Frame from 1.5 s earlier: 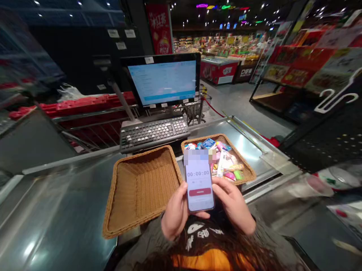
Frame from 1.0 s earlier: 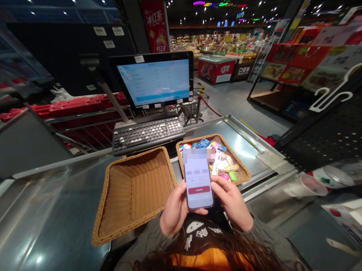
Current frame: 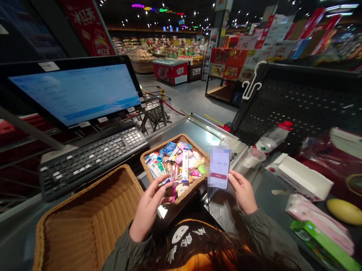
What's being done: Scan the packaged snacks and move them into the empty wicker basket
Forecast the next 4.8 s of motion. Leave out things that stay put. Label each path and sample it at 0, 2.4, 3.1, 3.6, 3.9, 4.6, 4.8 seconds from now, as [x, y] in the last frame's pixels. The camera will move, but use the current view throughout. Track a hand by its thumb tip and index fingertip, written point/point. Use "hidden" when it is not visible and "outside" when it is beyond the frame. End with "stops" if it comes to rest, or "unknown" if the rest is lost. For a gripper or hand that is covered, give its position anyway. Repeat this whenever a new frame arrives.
smartphone: [219, 168] hidden [233, 189] stops
left hand: [167, 186]/[169, 176] [112, 255]/[123, 250] [156, 212]/[161, 212] [167, 203]/[171, 201] [169, 204]/[174, 202] [161, 184]/[157, 184] [162, 183]/[156, 180]

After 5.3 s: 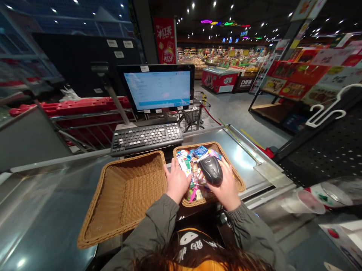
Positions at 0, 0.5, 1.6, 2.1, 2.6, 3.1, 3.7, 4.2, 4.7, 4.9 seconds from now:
black barcode scanner: [211, 170] [213, 168] [199, 176] [179, 184] [171, 186] [171, 186] [162, 189] [157, 191] [160, 190] [164, 190]
white stick pack with purple end: [182, 164] [183, 163] [164, 171] [150, 172] [142, 168] [138, 164] [131, 175] [137, 185] stops
left hand: [192, 173]/[184, 172] [181, 169]/[182, 171] [154, 176]/[157, 179] [139, 180]/[143, 182] [128, 175]/[134, 179] [126, 171]/[132, 175] [125, 178]/[131, 180] [135, 182]/[137, 183] [139, 183]/[138, 178] [140, 181]/[140, 181]
right hand: [206, 178]/[213, 161] [210, 175]/[215, 160] [196, 185]/[199, 166] [183, 193]/[179, 173] [175, 197]/[167, 174] [176, 197]/[166, 176] [166, 199]/[158, 179] [161, 201]/[153, 182] [164, 201]/[157, 181] [167, 201]/[161, 180]

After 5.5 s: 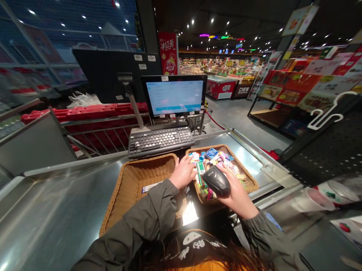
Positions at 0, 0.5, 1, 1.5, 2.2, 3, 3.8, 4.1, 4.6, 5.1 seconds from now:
black barcode scanner: [217, 181] [232, 173] [236, 169] [235, 167] [230, 162] [195, 168] [189, 167] stops
blue snack packet: [211, 154] [211, 154] [211, 154] [214, 151] [207, 149] [176, 152] [167, 155] [162, 165] [164, 179] [165, 186]
left hand: [197, 172]/[196, 169] [207, 160]/[203, 157] [207, 156]/[210, 154] [211, 154]/[212, 155] [198, 149]/[202, 145] [164, 155]/[169, 150] [155, 159]/[159, 153] [150, 167]/[156, 162] [157, 180]/[161, 175] [158, 188]/[162, 183]
right hand: [217, 191]/[216, 168] [230, 183]/[231, 164] [235, 179]/[237, 160] [235, 175]/[234, 157] [229, 171]/[229, 151] [198, 178]/[191, 161] [194, 178]/[186, 162] [193, 179]/[185, 163] [189, 179]/[184, 163] [190, 177]/[185, 159]

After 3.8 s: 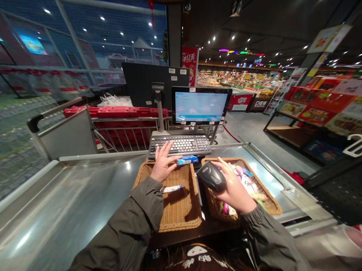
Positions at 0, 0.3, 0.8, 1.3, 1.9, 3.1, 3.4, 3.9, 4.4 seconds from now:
black barcode scanner: [212, 176] [210, 176] [207, 177] [209, 175] [226, 184] [291, 177] [302, 180] [278, 174] [226, 170]
blue snack packet: [187, 160] [181, 169] [179, 183] [178, 190] [176, 199] stops
white stick pack with purple end: hidden hidden hidden hidden hidden [254, 184] [259, 174] [238, 166] [205, 158]
left hand: [176, 162]/[181, 157] [170, 169]/[176, 166] [172, 184]/[177, 179] [171, 192]/[176, 188] [170, 197]/[173, 195] [243, 188]/[240, 185] [243, 180]/[241, 178] [221, 172]/[221, 172] [191, 165]/[192, 166]
right hand: [216, 188]/[208, 170] [214, 188]/[207, 171] [209, 188]/[205, 171] [210, 186]/[208, 167] [223, 196]/[227, 175] [286, 185]/[289, 167] [296, 189]/[303, 172] [272, 185]/[278, 164] [231, 182]/[224, 166]

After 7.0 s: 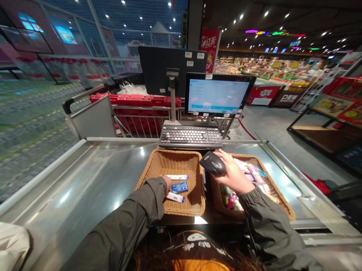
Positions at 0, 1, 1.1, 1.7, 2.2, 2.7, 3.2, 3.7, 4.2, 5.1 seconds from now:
black barcode scanner: [213, 163] [260, 165] [263, 166] [265, 170] [261, 175] [247, 175] [240, 167] [226, 161] [214, 163] [234, 166]
green and white snack packet: hidden [228, 172] [228, 172] [233, 167] [242, 151] [235, 150] [225, 149] [187, 164] [167, 183] hidden
left hand: [173, 187]/[172, 183] [234, 188]/[225, 182] [236, 186]/[226, 181] [231, 178]/[225, 171] [226, 160]/[226, 152] [220, 158]/[221, 150] [210, 157]/[211, 150] [176, 169]/[178, 165] [160, 189]/[163, 181] [177, 196]/[180, 186]
right hand: [215, 174]/[210, 159] [258, 175]/[259, 159] [258, 176]/[261, 160] [262, 179]/[262, 163] [260, 187]/[258, 166] [248, 185]/[243, 167] [243, 178]/[238, 159] [227, 173]/[223, 157] [215, 173]/[212, 159] [234, 176]/[232, 161]

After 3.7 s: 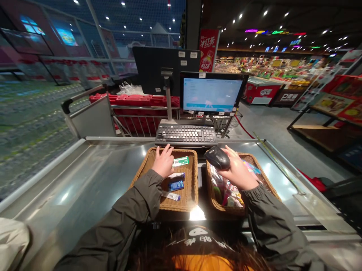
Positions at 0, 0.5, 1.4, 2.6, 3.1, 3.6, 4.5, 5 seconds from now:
black barcode scanner: [218, 158] [206, 160] [225, 162] [265, 161] [267, 160] [238, 154] [219, 154] [218, 154]
green and white snack packet: [180, 161] [161, 180] hidden [169, 189] hidden hidden hidden hidden
white stick pack with purple end: hidden hidden hidden [235, 159] [240, 149] [216, 135] [199, 136] [190, 145]
left hand: [171, 166]/[173, 163] [155, 186]/[159, 179] [171, 192]/[175, 183] [232, 163]/[229, 161] [230, 151]/[229, 150] [204, 138]/[204, 136] [186, 141]/[186, 138] [180, 149]/[180, 146]
right hand: [219, 169]/[215, 154] [207, 170]/[204, 156] [225, 172]/[223, 158] [261, 169]/[263, 156] [262, 169]/[264, 156] [239, 165]/[235, 149] [221, 164]/[217, 149] [218, 165]/[216, 151]

